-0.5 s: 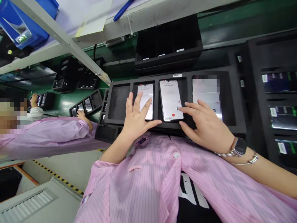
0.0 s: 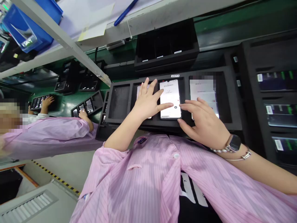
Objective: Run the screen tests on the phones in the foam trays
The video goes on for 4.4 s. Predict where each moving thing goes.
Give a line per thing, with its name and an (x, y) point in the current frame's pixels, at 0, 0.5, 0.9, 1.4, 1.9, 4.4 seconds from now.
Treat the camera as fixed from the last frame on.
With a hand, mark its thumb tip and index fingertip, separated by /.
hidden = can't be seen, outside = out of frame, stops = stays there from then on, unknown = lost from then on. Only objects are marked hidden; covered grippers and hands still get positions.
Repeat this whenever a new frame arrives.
left hand: (172, 106)/(162, 89) (149, 120)/(146, 110) (148, 118)/(145, 106) (145, 118)/(143, 115) (144, 118)/(143, 114) (141, 130)/(138, 113)
right hand: (180, 120)/(179, 107) (178, 118)/(175, 109) (218, 112)/(215, 106) (184, 122)/(177, 115) (219, 117)/(207, 110) (193, 141)/(187, 119)

